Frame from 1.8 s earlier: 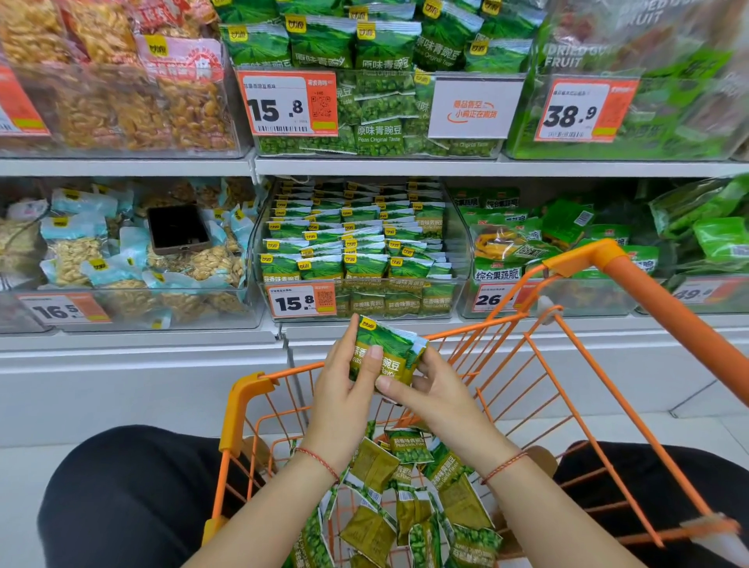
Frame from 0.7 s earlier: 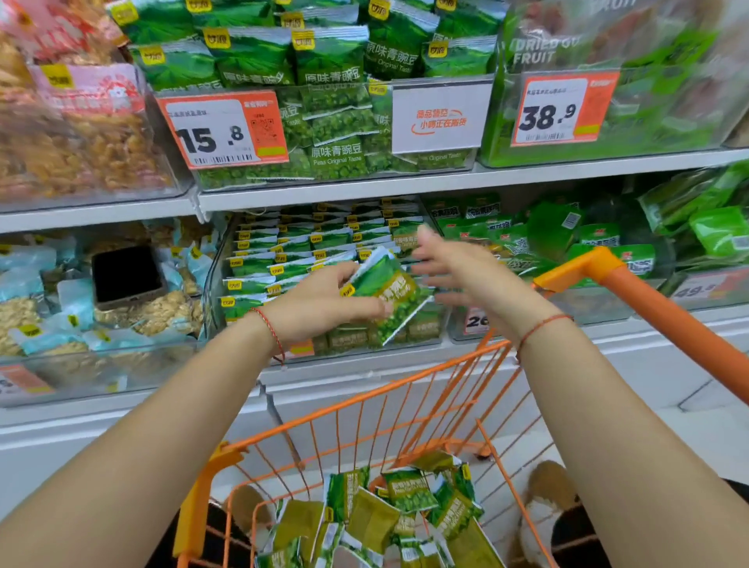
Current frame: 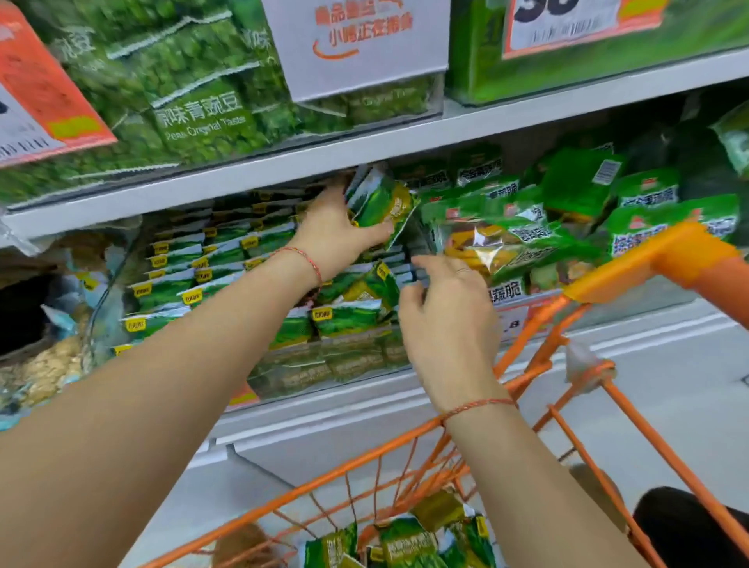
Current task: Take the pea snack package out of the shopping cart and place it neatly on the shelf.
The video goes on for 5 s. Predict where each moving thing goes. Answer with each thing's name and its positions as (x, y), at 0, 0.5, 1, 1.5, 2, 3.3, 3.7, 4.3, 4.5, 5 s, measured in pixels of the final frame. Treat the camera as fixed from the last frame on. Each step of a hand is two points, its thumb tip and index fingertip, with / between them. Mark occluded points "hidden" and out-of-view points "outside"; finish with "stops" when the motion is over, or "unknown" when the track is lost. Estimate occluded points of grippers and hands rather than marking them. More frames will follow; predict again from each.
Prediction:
green pea snack packet bunch: (382, 206) (387, 236) (383, 232) stops
single green pea snack packet: (372, 285) (372, 285) (372, 285) (374, 287) (347, 289) hidden hidden hidden hidden hidden
left hand: (393, 220)/(360, 189) (385, 248)/(378, 189) (389, 241)/(372, 188) (369, 280)/(373, 272) (331, 295)/(331, 291) outside outside outside (260, 566)/outside outside
right hand: (419, 272)/(419, 242) (422, 274)/(416, 248) (420, 275)/(416, 248) (422, 272)/(417, 245) (420, 277)/(422, 245) outside outside outside outside outside

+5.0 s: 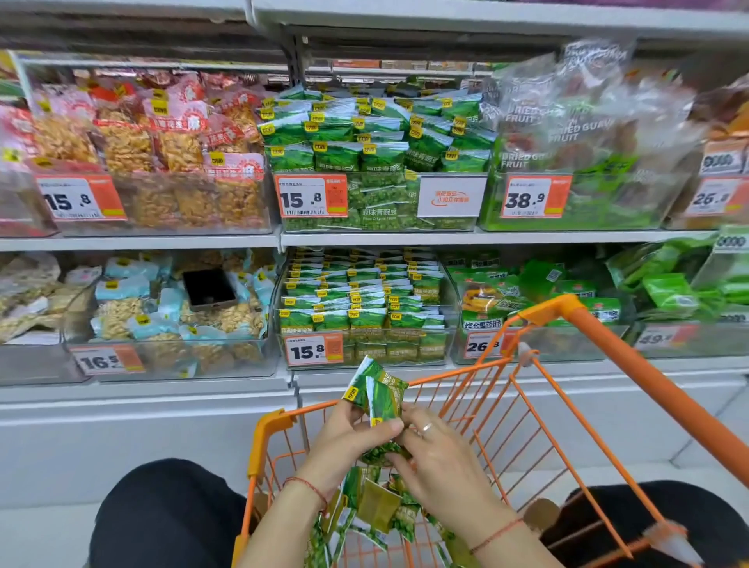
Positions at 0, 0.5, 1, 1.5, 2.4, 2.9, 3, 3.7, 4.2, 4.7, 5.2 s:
green pea snack packet bunch: (377, 396) (399, 407) (390, 409) (401, 411) (394, 408) (402, 411) (404, 414) (411, 403) (413, 339) (425, 270) (432, 293)
left hand: (400, 424)/(385, 405) (382, 404)/(382, 399) (388, 391)/(389, 394) (386, 395)/(372, 397) (397, 406)/(387, 417) (392, 424)/(391, 390) (399, 417)/(390, 384) (410, 404)/(408, 394) (425, 343)/(425, 334) (433, 275)/(422, 267) (438, 298)/(424, 275)
right hand: (383, 473)/(390, 450) (449, 396)/(454, 397) (408, 428)/(399, 417) (440, 399)/(454, 391) (427, 404)/(424, 394) (416, 408)/(420, 393) (417, 408)/(418, 393) (404, 405)/(421, 365) (408, 332)/(393, 312) (447, 314)/(452, 300) (448, 317)/(453, 301)

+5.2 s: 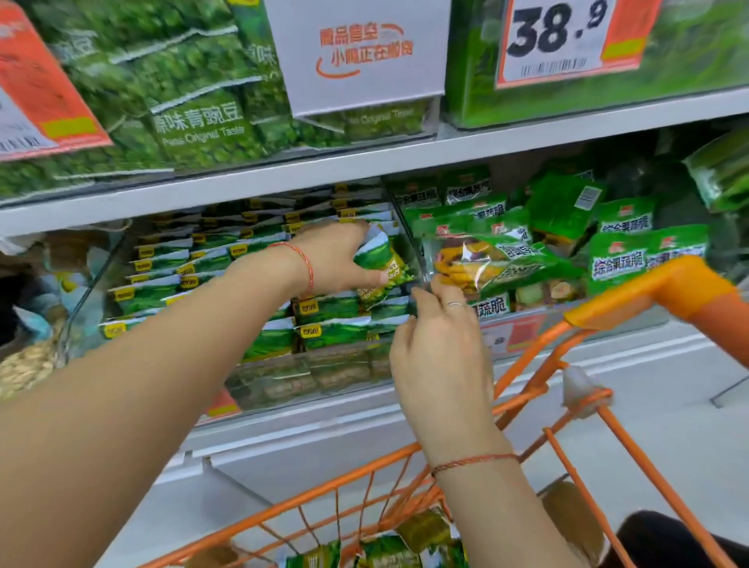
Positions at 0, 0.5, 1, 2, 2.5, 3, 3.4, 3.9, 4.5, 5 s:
green pea snack packet bunch: (382, 265) (382, 276) (385, 285) stops
green pea snack packet bunch: hidden hidden (398, 560) (398, 560) (400, 559) (413, 552) (408, 562) (360, 522) (319, 537) (331, 565)
left hand: (392, 273)/(367, 231) (388, 287)/(355, 223) (351, 214)/(348, 211) outside outside/(404, 560) outside/(412, 541) outside/(399, 554) outside/(290, 505) outside outside
right hand: (410, 314)/(417, 279) (411, 314)/(418, 288) (399, 337)/(401, 303) outside outside/(417, 515) (446, 544)/(414, 503) (412, 553)/(409, 516) (384, 511)/(434, 427) (375, 552)/(413, 459) (360, 560)/(383, 483)

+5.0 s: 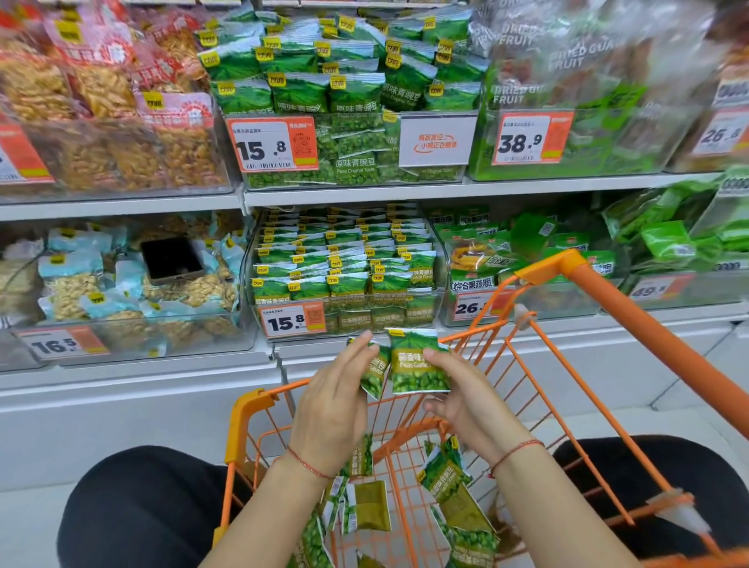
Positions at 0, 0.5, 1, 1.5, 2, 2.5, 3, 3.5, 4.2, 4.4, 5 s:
green pea snack packet bunch: (401, 363) (406, 364) (389, 361) (387, 370) (385, 370) (390, 344) (419, 243) (426, 268) (426, 274) (427, 282) (427, 282)
left hand: (356, 380)/(373, 337) (387, 384)/(399, 356) (384, 370)/(352, 326) (387, 370)/(363, 335) (386, 385)/(388, 348) (396, 367)/(407, 318) (425, 254)/(418, 239) (428, 277)/(417, 254) (433, 283)/(425, 256) (410, 266)/(398, 263) (400, 267)/(393, 261)
right hand: (420, 349)/(422, 347) (407, 354)/(401, 351) (395, 370)/(396, 354) (400, 360)/(401, 344) (375, 389)/(381, 353) (385, 358)/(389, 306) (436, 289)/(450, 250) (425, 304)/(460, 255) (428, 307)/(439, 256) (425, 306)/(435, 257) (430, 307)/(435, 265)

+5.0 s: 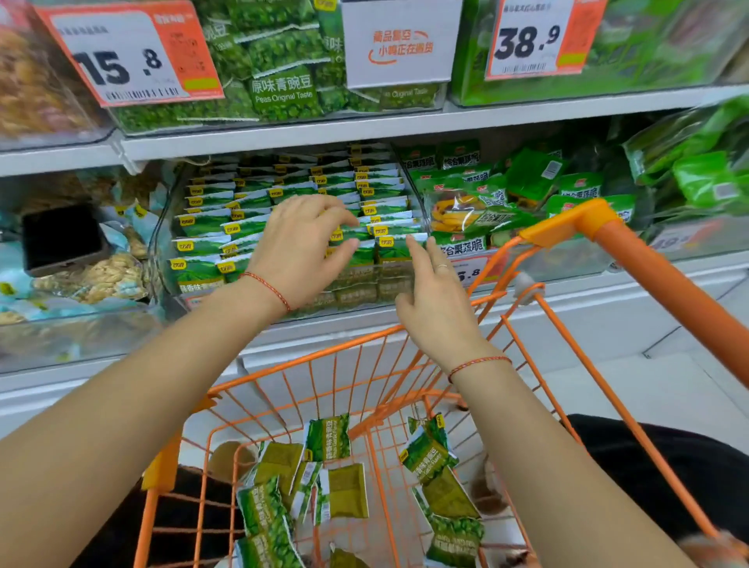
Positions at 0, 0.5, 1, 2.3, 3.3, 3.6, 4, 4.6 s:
green pea snack packet bunch: hidden hidden (369, 444) (398, 462) (336, 370) (355, 334) (391, 347) (367, 368)
left hand: (360, 238)/(354, 228) (340, 497)/(343, 437) (346, 456)/(365, 417) (360, 464)/(363, 443) (309, 335)/(270, 371) (325, 292)/(311, 319) (367, 332)/(378, 380) (371, 356)/(360, 375)
right hand: (404, 286)/(410, 230) (418, 433)/(432, 433) (417, 458)/(407, 405) (402, 460)/(409, 419) (372, 342)/(380, 323) (398, 330)/(389, 306) (390, 329)/(400, 299) (355, 374)/(389, 283)

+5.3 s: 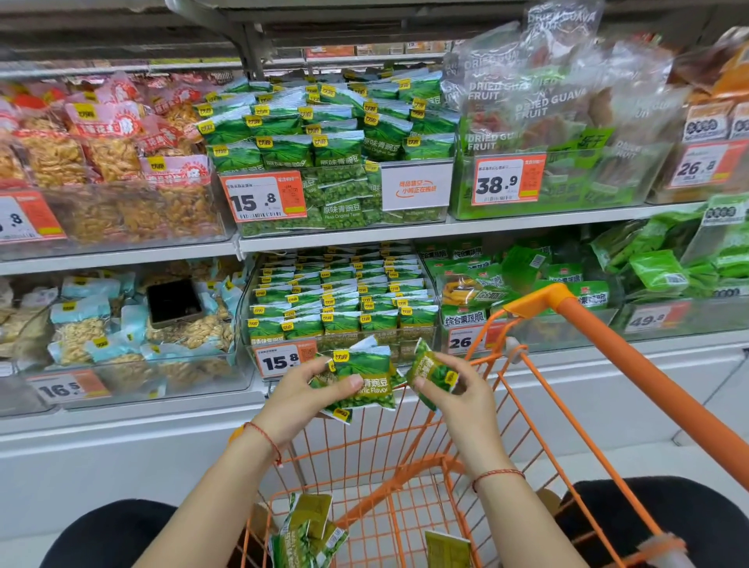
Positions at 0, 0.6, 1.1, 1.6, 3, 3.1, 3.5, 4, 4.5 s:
green pea snack packet bunch: (372, 376) (394, 384) (394, 376) (389, 375) (413, 370) (407, 373) (392, 371) (395, 373) (377, 370)
left hand: (369, 365)/(353, 354) (382, 388)/(374, 379) (388, 369)/(372, 347) (380, 366)/(368, 347) (327, 346)/(321, 339) (325, 353)/(314, 333) (342, 358)/(326, 357) (372, 342)/(368, 383) (380, 354)/(340, 330)
right hand: (415, 375)/(428, 354) (426, 360)/(433, 368) (419, 364)/(411, 357) (408, 383)/(404, 353) (427, 366)/(421, 362) (421, 367)/(416, 362) (417, 370)/(407, 365) (407, 374)/(382, 363) (378, 383)/(367, 368)

